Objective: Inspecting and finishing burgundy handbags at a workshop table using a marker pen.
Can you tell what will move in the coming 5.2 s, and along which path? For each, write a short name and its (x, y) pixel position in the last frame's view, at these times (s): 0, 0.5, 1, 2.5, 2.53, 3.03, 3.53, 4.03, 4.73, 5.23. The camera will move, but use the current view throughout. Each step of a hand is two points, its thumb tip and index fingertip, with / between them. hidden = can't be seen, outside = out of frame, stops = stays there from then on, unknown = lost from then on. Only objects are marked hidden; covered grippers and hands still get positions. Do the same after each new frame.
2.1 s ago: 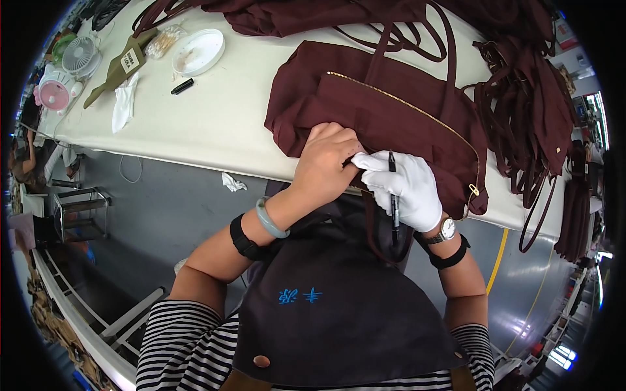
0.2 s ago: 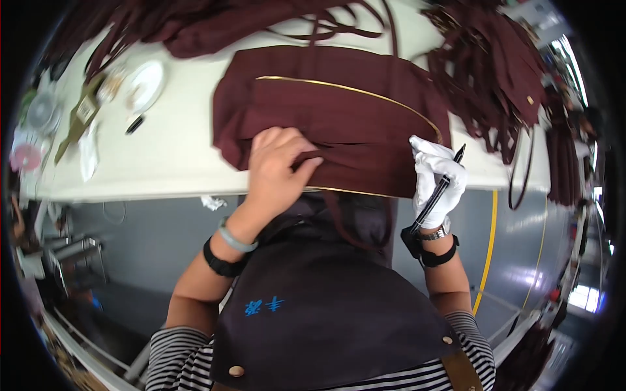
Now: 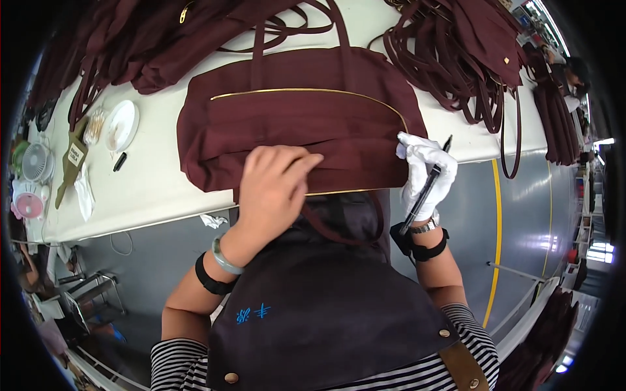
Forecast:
burgundy handbag with gold zipper: (301, 124) (304, 126) (283, 123) (276, 126) stops
black marker pen: (427, 186) (412, 183) (388, 177) (418, 165) (416, 163) (399, 152) (398, 152) (401, 152) (387, 179) (388, 177)
left hand: (305, 175)/(316, 157) (357, 175)/(354, 153) (338, 156)/(333, 152) stops
right hand: (404, 151)/(422, 149) (391, 157)/(398, 155) (362, 150)/(368, 145) (374, 154)/(363, 150) (375, 151)/(362, 150) (360, 145)/(360, 147) (360, 147)/(359, 149) (366, 145)/(360, 146) (351, 174)/(344, 160) (355, 175)/(349, 161)

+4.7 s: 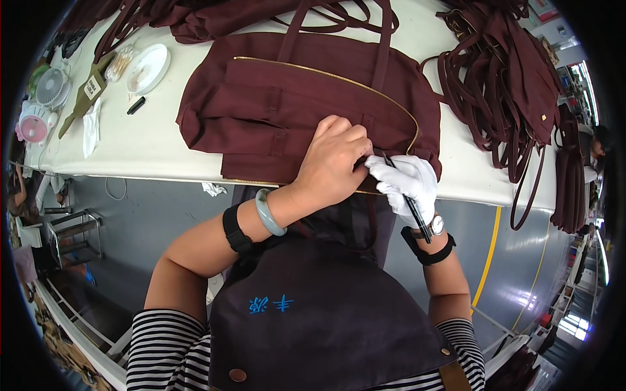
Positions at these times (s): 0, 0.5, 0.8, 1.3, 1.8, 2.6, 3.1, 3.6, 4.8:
burgundy handbag with gold zipper: (311, 109) (310, 109) (310, 110) (310, 111) (309, 108) (306, 114) (300, 110) (306, 108) (334, 109)
black marker pen: (408, 198) (409, 197) (426, 195) (423, 199) (419, 200) (431, 205) (328, 184) (418, 217) (497, 239)
left hand: (362, 163)/(364, 158) (363, 165)/(364, 158) (363, 164)/(364, 158) (362, 163)/(365, 158) (370, 164)/(371, 159) (280, 155)/(268, 149) (275, 161)/(271, 155) (272, 160)/(269, 140) (279, 169)/(314, 147)
right hand: (374, 184)/(372, 168) (378, 185)/(376, 170) (400, 178)/(393, 168) (398, 183)/(388, 173) (391, 185)/(390, 171) (413, 180)/(412, 158) (294, 180)/(285, 166) (397, 187)/(386, 168) (511, 223)/(514, 214)

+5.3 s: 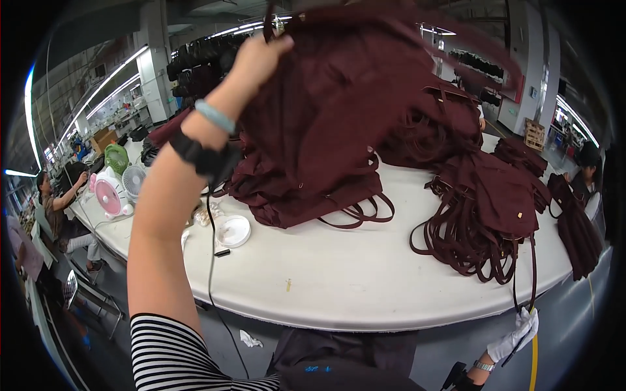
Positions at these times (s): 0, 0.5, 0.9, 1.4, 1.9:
burgundy handbag with gold zipper: (337, 93) (326, 147) (332, 144) stops
black marker pen: (519, 339) (474, 326) (440, 318) (451, 334) (436, 322)
left hand: (288, 38)/(285, 39) (313, 148)/(300, 126) (361, 164)/(376, 140) (471, 206)/(477, 193) (447, 147)/(459, 136)
right hand: (530, 322)/(534, 310) (477, 308)/(478, 302) (436, 300)/(439, 295) (446, 320)/(448, 313) (425, 311)/(429, 306)

